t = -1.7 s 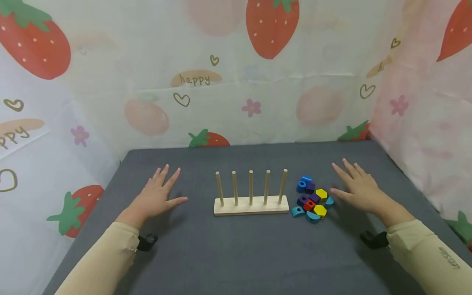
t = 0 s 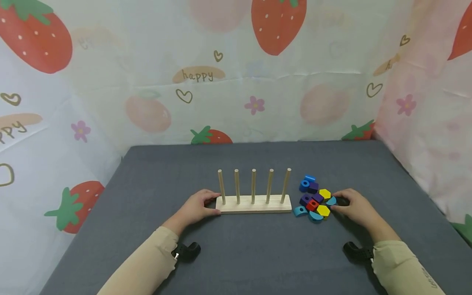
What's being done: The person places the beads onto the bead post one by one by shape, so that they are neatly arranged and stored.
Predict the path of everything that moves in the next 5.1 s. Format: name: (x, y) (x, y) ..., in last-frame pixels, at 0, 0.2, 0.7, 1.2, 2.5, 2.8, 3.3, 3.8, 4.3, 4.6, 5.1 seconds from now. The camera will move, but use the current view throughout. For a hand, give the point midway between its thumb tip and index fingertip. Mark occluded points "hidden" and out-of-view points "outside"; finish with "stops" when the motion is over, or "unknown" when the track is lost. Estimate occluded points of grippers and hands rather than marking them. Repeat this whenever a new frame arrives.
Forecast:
teal half-round bead: (331, 202) (331, 201) (331, 202) (332, 203) (327, 205) (329, 200) (329, 168) (294, 151) (248, 156) (231, 161) (223, 166)
right hand: (321, 197) (321, 196) (321, 198) (320, 199) (318, 203) (319, 198) (319, 170) (287, 152) (246, 158) (231, 163) (223, 168)

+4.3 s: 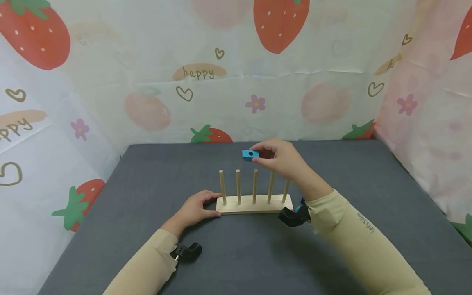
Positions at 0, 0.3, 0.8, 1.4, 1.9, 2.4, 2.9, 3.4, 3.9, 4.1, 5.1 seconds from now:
teal half-round bead: (250, 155) (233, 160) (224, 166) (220, 170) (220, 171) (221, 172) (221, 173) (222, 179) (223, 192) (224, 196) (225, 201)
right hand: (248, 157) (232, 162) (224, 167) (220, 171) (219, 172) (221, 172) (221, 173) (222, 178) (224, 189) (225, 193) (227, 193)

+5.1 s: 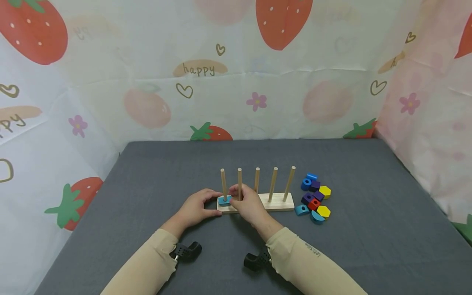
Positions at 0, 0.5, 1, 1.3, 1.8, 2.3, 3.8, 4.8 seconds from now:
right hand: (227, 192) (230, 188) (242, 189) (258, 191) (290, 190) (300, 200) (306, 216) (306, 206)

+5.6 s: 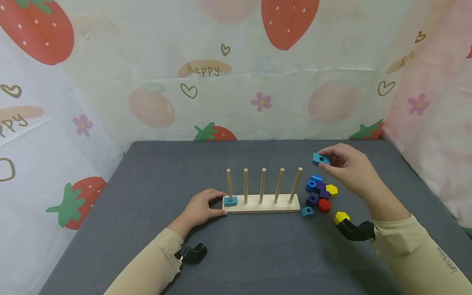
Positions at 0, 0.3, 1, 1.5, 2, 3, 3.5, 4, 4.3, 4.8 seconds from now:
teal half-round bead: (321, 160) (297, 156) (240, 165) (229, 167) (228, 170) (229, 176) (230, 179) (230, 187) (230, 193) (231, 197)
right hand: (309, 161) (287, 158) (237, 167) (227, 168) (225, 170) (227, 173) (229, 175) (230, 183) (231, 189) (233, 191)

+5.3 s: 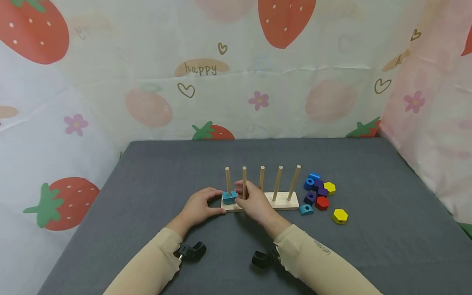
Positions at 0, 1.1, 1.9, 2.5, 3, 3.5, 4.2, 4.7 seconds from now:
teal half-round bead: (306, 210) (306, 210) (306, 210) (306, 214) (306, 212) (303, 195) (273, 169) (243, 163)
right hand: (232, 188) (266, 189) (300, 198) (299, 209) (300, 209) (298, 195) (271, 171) (243, 165)

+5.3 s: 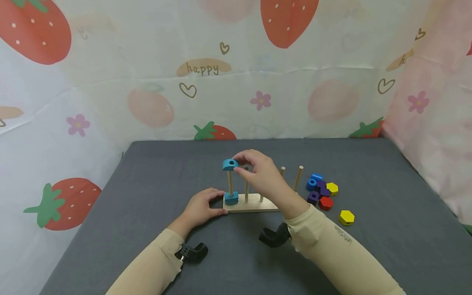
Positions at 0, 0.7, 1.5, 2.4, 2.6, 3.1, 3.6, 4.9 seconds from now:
teal half-round bead: (230, 165) (228, 167) (230, 177) (231, 193) stops
right hand: (231, 165) (229, 168) (231, 172) (233, 188) (233, 189) (236, 185) (247, 183) (329, 196)

